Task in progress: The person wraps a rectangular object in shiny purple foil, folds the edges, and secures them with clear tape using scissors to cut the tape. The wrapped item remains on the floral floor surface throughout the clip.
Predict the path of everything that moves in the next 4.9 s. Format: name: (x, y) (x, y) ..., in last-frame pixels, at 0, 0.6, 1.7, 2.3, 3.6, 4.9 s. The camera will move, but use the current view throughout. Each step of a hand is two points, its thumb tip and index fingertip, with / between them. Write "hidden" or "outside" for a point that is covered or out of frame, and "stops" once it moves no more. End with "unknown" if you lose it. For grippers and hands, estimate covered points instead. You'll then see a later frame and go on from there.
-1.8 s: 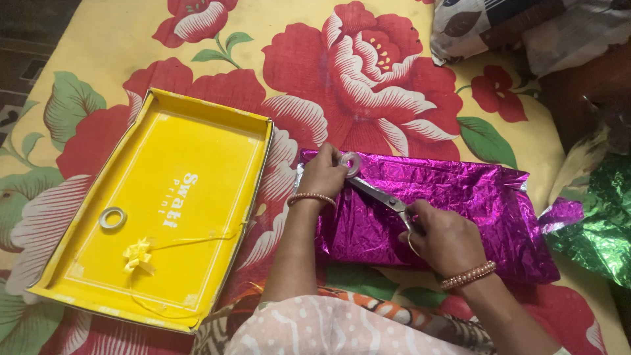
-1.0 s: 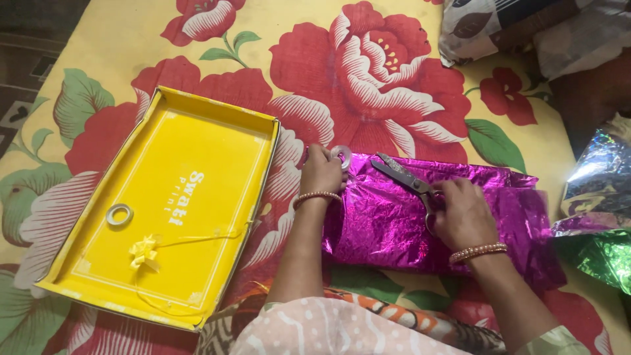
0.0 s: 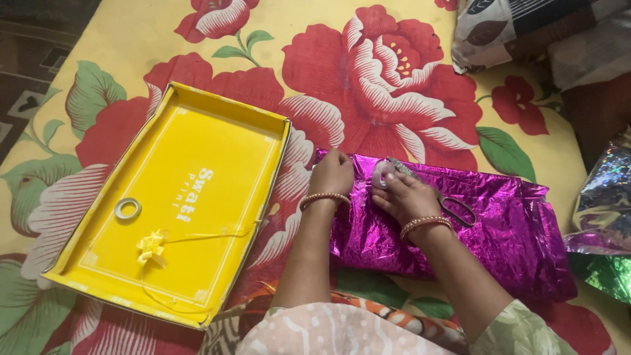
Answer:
clear tape roll: (384, 175) (385, 181) (378, 183) (377, 185) (380, 186) (472, 201)
left hand: (348, 159)/(344, 161) (340, 169)/(337, 180) (359, 171)/(365, 188) (355, 172)/(362, 185) (357, 175)/(365, 186) (374, 183)/(375, 174)
right hand: (390, 176)/(386, 174) (390, 187)/(378, 186) (387, 186)/(380, 184) (381, 191)/(379, 183) (384, 190)/(383, 185) (477, 209)/(476, 202)

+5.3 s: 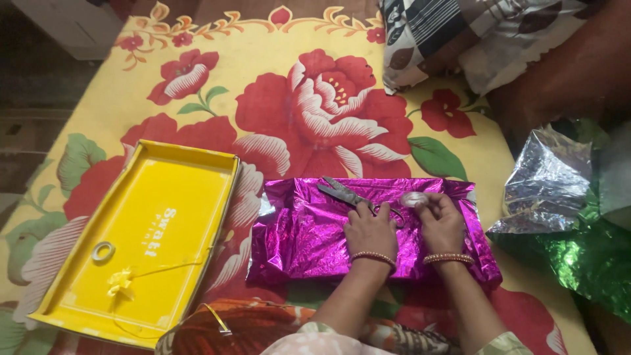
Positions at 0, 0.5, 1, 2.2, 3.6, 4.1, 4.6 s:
metal scissors with brass handles: (357, 201) (356, 206) (340, 211) (313, 232) stops
clear tape roll: (414, 200) (418, 204) (390, 213) (398, 205) (406, 181) (411, 194) (429, 194)
left hand: (396, 222)/(383, 207) (387, 215)/(372, 202) (373, 226)/(357, 214) (362, 219)/(354, 202) (410, 180)/(407, 184) (418, 195)/(413, 200) (436, 198)/(428, 203)
right hand: (419, 203)/(422, 196) (423, 208)/(427, 201) (399, 215)/(404, 207) (406, 208)/(410, 201) (462, 196)/(457, 189) (455, 203)/(457, 195) (455, 202)/(461, 202)

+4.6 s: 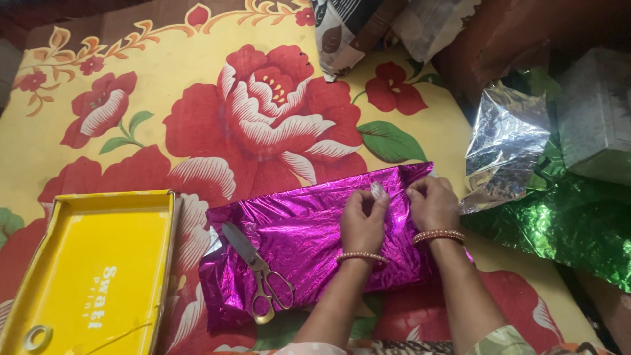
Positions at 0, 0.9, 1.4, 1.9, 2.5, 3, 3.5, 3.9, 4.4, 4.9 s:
clear tape roll: (378, 191) (376, 185) (370, 181) (380, 185) (381, 185) (389, 180) (391, 188) (391, 182) (392, 177) (372, 186)
left hand: (384, 195)/(378, 200) (377, 187)/(377, 189) (380, 185)/(375, 186) (378, 184)/(380, 187) (382, 187)/(379, 188) (396, 191)/(383, 183) (360, 217)/(351, 188) (373, 230)/(323, 210) (390, 220)/(381, 195) (382, 193)/(374, 185)
right hand: (409, 190)/(415, 188) (391, 202)/(390, 194) (394, 196)/(395, 198) (394, 200)/(390, 194) (396, 195)/(395, 199) (399, 199)/(405, 197) (408, 187)/(403, 186) (401, 188)/(398, 187) (400, 190)/(399, 188) (390, 205)/(388, 190)

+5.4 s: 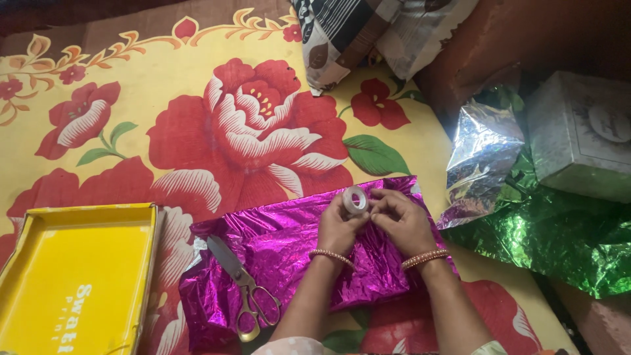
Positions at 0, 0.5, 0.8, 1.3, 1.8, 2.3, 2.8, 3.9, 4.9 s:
clear tape roll: (356, 200) (367, 201) (377, 200) (378, 201) (371, 200) (361, 201) (367, 201) stops
left hand: (367, 214)/(361, 195) (366, 212)/(362, 200) (368, 213)/(364, 200) (369, 211)/(360, 200) (375, 211)/(344, 191) (360, 217)/(346, 206) (368, 213)/(357, 207) (370, 216)/(360, 206) (385, 240)/(373, 213)
right hand: (374, 216)/(374, 213) (381, 207)/(388, 189) (381, 207)/(393, 190) (384, 208)/(382, 184) (379, 206)/(387, 196) (380, 207)/(387, 201) (382, 209)/(379, 198) (381, 206)/(379, 200) (370, 200)/(377, 197)

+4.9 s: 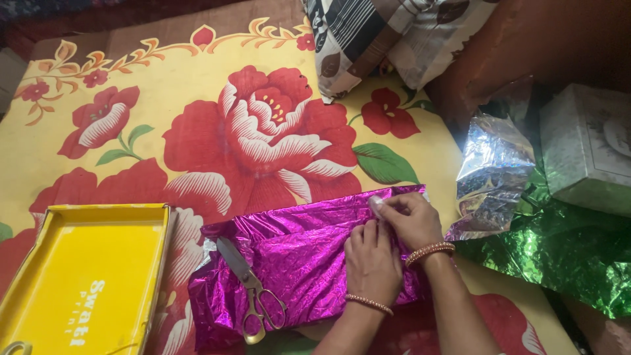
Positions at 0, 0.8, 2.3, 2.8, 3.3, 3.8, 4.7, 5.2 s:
metal scissors with brass handles: (252, 282) (252, 282) (252, 282) (252, 282) (252, 282) (229, 270) (322, 261) (375, 268)
clear tape roll: (377, 206) (380, 192) (366, 205) stops
left hand: (394, 248)/(382, 220) (397, 251)/(383, 224) (388, 250)/(388, 224) (386, 250)/(389, 224) (322, 242)/(317, 224) (259, 256)/(259, 248) (313, 207)/(311, 196) (357, 223)/(356, 189)
right hand: (380, 208)/(387, 205) (383, 200)/(384, 194) (398, 210)/(406, 204) (400, 212)/(405, 201) (349, 232)/(346, 219) (259, 309)/(270, 279) (311, 276)/(311, 261) (363, 267)/(348, 285)

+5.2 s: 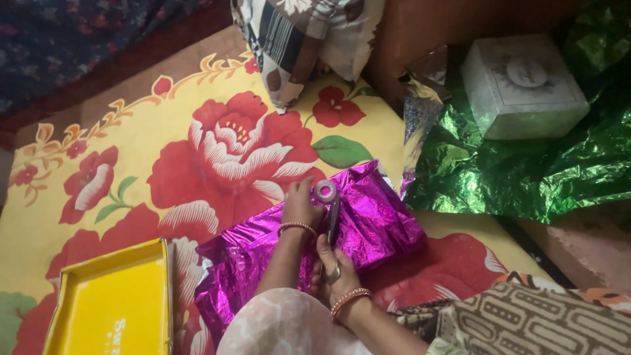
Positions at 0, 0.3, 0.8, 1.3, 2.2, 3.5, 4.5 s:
clear tape roll: (325, 191) (325, 189) (324, 187) (325, 189) (324, 187) (307, 184) (310, 181)
left hand: (321, 208)/(312, 179) (325, 200)/(314, 182) (323, 196)/(315, 177) (322, 197)/(314, 180) (321, 199)/(312, 179) (311, 191)/(297, 183) (311, 183)/(303, 186)
right hand: (324, 238)/(320, 258) (321, 235)/(316, 251) (326, 230)/(317, 248) (325, 228)/(322, 242) (326, 228)/(325, 247) (310, 247)/(326, 230) (332, 209)/(337, 189)

